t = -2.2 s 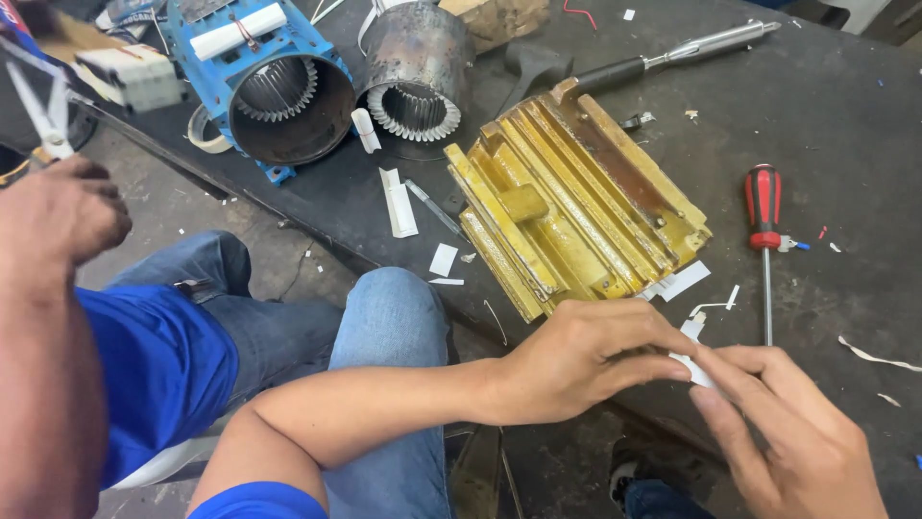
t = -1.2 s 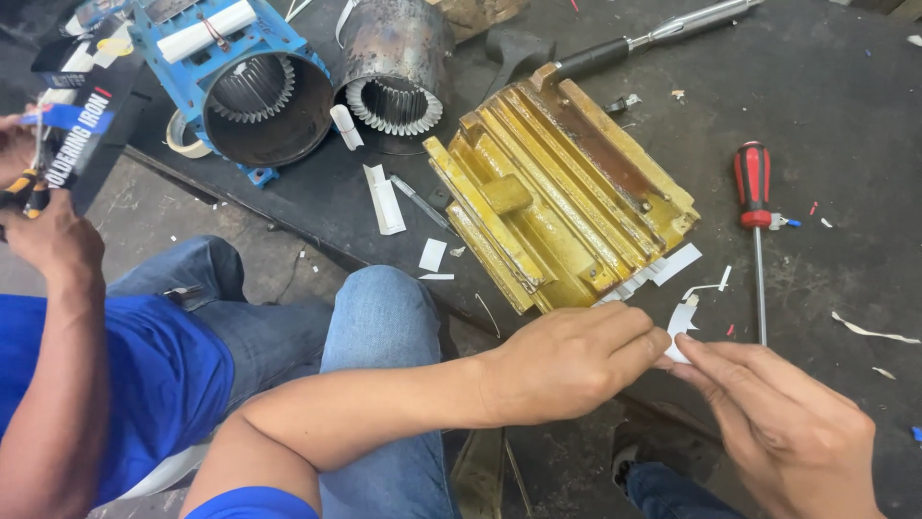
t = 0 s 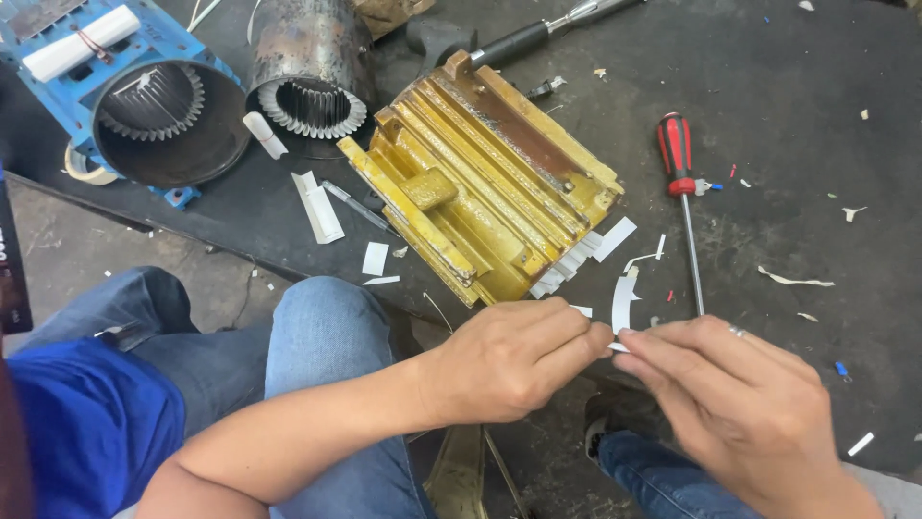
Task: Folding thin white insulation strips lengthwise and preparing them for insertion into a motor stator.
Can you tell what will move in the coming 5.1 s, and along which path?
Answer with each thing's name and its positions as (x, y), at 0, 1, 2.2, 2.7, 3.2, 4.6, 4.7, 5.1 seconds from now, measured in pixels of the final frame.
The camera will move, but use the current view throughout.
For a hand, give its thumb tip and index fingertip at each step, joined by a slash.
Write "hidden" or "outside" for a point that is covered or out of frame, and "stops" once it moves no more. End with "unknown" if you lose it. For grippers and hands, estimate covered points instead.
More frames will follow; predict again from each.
white insulation strip: (618, 346) (573, 360) (599, 333) (618, 240) (598, 234) hidden hidden hidden
white insulation strip: (622, 303) (622, 303) (622, 303) (622, 303) (622, 303) (614, 376) stops
left hand: (596, 343)/(600, 329) (614, 356)/(606, 330) (606, 347)/(595, 333) (567, 291)/(568, 252) (564, 299)/(561, 271) (595, 365)/(620, 350) (593, 368)/(619, 356) (598, 369)/(630, 343)
right hand: (626, 355)/(629, 338) (634, 356)/(635, 334) (635, 360)/(638, 346) (622, 256)/(631, 245) (627, 266)/(633, 252) (625, 379)/(610, 348) (621, 385)/(609, 355) (622, 401)/(623, 365)

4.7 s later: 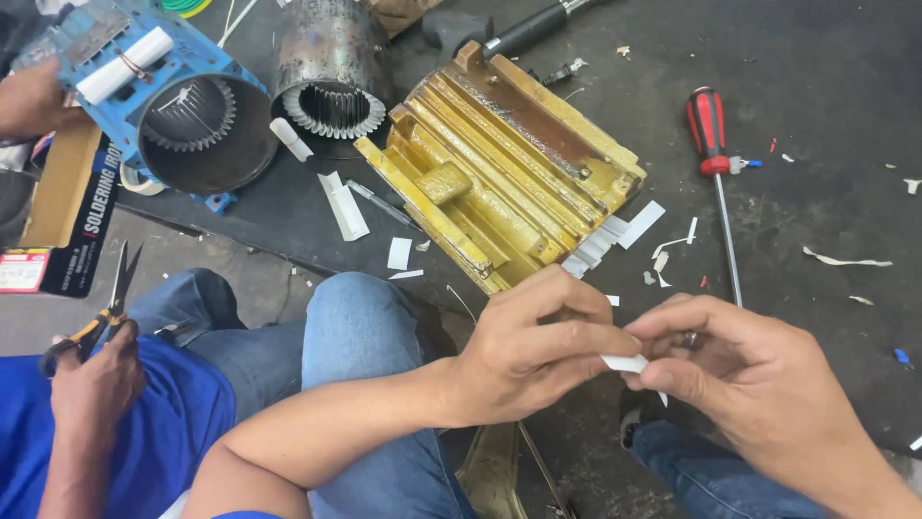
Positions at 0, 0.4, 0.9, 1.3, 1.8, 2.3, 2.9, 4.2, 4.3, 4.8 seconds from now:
white insulation strip: (630, 365) (638, 363) (634, 362) (638, 348) (631, 335) (627, 337) (639, 361) (656, 355) stops
left hand: (607, 356)/(636, 344) (613, 357)/(646, 330) (612, 355)/(637, 342) (625, 353)/(640, 335) (621, 335)/(627, 329) (621, 331)/(610, 342) (631, 364)/(619, 366) (630, 365)/(644, 344) (630, 364)/(650, 338) (633, 366)/(639, 349)
right hand: (644, 374)/(631, 343) (646, 390)/(647, 354) (641, 383)/(644, 351) (649, 378)/(647, 334) (640, 353)/(628, 343) (634, 346)/(623, 350) (641, 379)/(625, 371) (663, 381)/(657, 351) stops

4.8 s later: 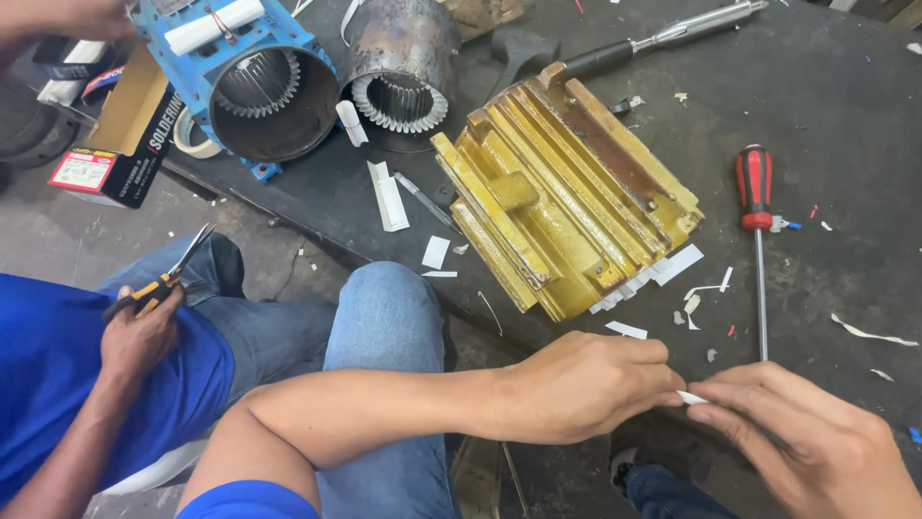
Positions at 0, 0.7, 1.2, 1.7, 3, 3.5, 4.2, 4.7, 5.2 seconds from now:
white insulation strip: (691, 398) (695, 400) (687, 399) (698, 403) (681, 391) (680, 393) (708, 408) (698, 397) (707, 417)
left hand: (675, 403)/(678, 388) (676, 402)/(676, 390) (677, 404)/(644, 398) (674, 401)/(667, 394) (671, 391)/(647, 396) (669, 392)/(649, 398) (677, 404)/(682, 399) (675, 390)/(682, 384) (682, 422)/(695, 409)
right hand: (697, 423)/(693, 393) (702, 423)/(700, 396) (699, 406)/(703, 401) (708, 416)/(703, 397) (693, 393)/(690, 387) (689, 399)/(695, 401) (701, 415)/(705, 395) (713, 403)/(717, 408) (698, 418)/(705, 415)

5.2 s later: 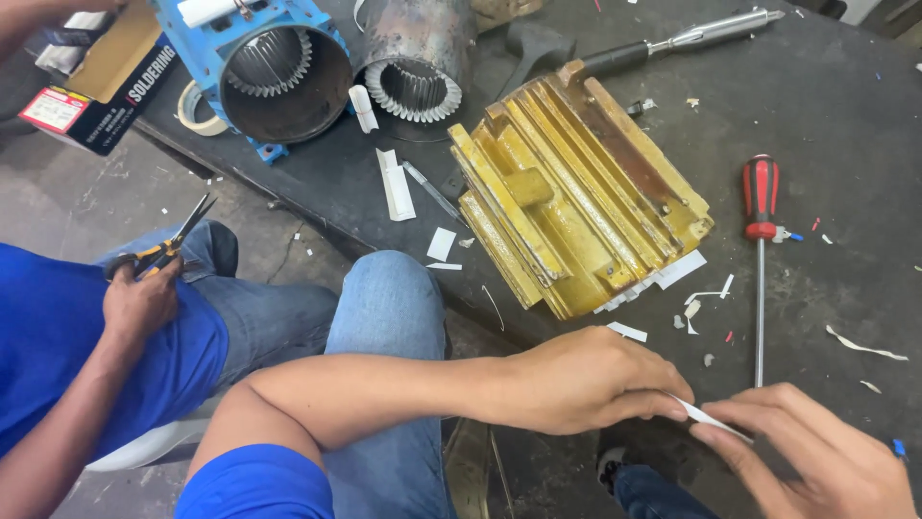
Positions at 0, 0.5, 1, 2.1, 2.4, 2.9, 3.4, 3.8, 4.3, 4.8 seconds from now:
white insulation strip: (706, 418) (694, 421) (692, 423) (688, 418) (685, 415) (679, 411) (717, 381) (746, 386) (698, 392) (696, 382)
left hand: (682, 421)/(695, 409) (680, 426)/(656, 407) (678, 435)/(671, 411) (676, 412)/(635, 408) (675, 405)/(632, 403) (676, 404)/(653, 414) (690, 373)/(699, 395) (688, 371)/(696, 347) (685, 373)/(698, 362) (681, 380)/(702, 361)
right hand: (696, 418)/(704, 416) (691, 420)/(707, 423) (688, 423)/(708, 425) (696, 432)/(691, 421) (692, 428)/(698, 428) (675, 414)/(680, 430) (713, 421)/(706, 371) (738, 401)/(724, 368) (685, 410)/(691, 375) (690, 394)/(703, 368)

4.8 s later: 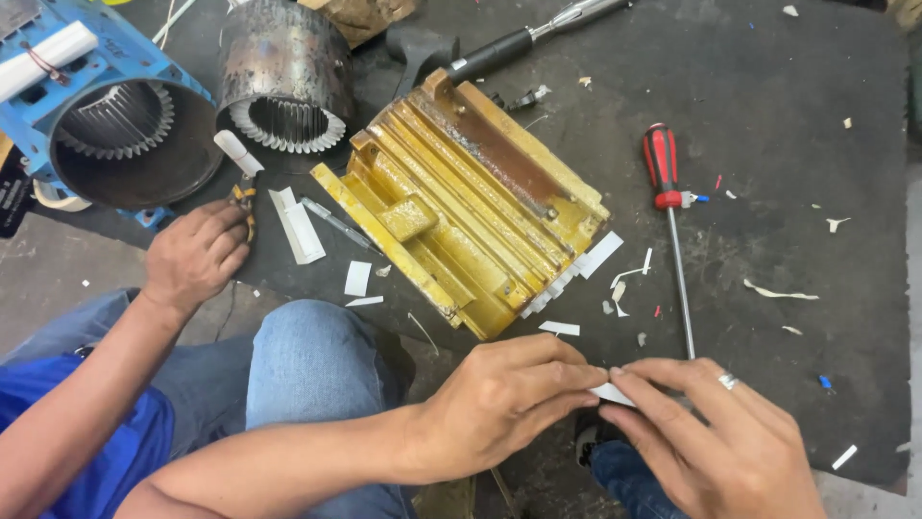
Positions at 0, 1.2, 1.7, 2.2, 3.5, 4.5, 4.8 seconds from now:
white insulation strip: (611, 394) (604, 369) (601, 371) (620, 376) (600, 371) (608, 406) (605, 385)
left hand: (591, 400)/(610, 374) (584, 378)/(587, 350) (588, 377)/(595, 352) (598, 395)/(599, 351) (590, 377)/(590, 352) (596, 411)/(567, 403) (595, 395)/(585, 385)
right hand: (612, 402)/(618, 374) (619, 384)/(619, 361) (614, 375)/(615, 360) (640, 394)/(636, 360) (616, 380)/(614, 359) (645, 356)/(623, 297) (915, 287)/outside

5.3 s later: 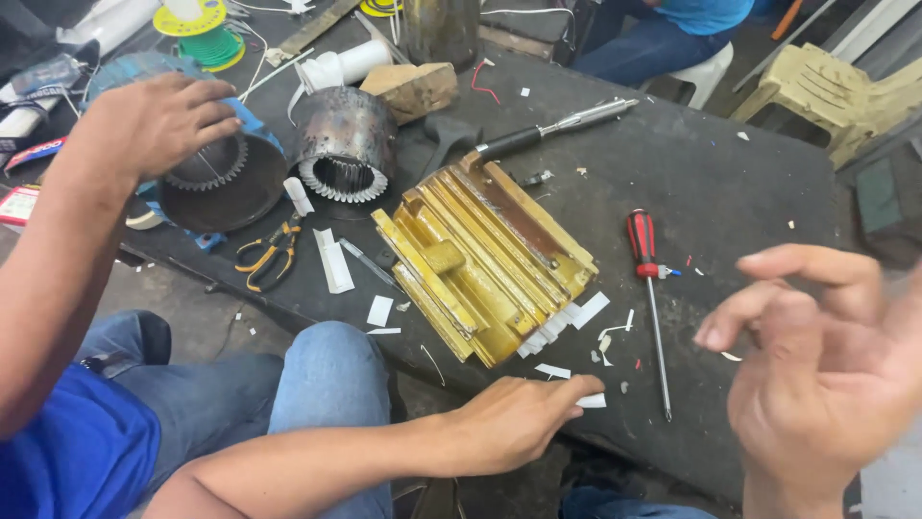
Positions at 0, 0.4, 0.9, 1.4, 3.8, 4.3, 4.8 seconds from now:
white insulation strip: (591, 401) (584, 403) (648, 491) hidden (620, 304) (638, 357) (651, 393)
left hand: (577, 414)/(592, 391) (577, 412)/(586, 395) (685, 421)/(676, 476) (672, 366)/(651, 421) (651, 297)/(614, 342) (619, 443)/(623, 436) (599, 389)/(622, 354)
right hand: (804, 292)/(819, 271) (746, 222)/(769, 202) (735, 200)/(716, 200) (702, 203)/(669, 236) unknown

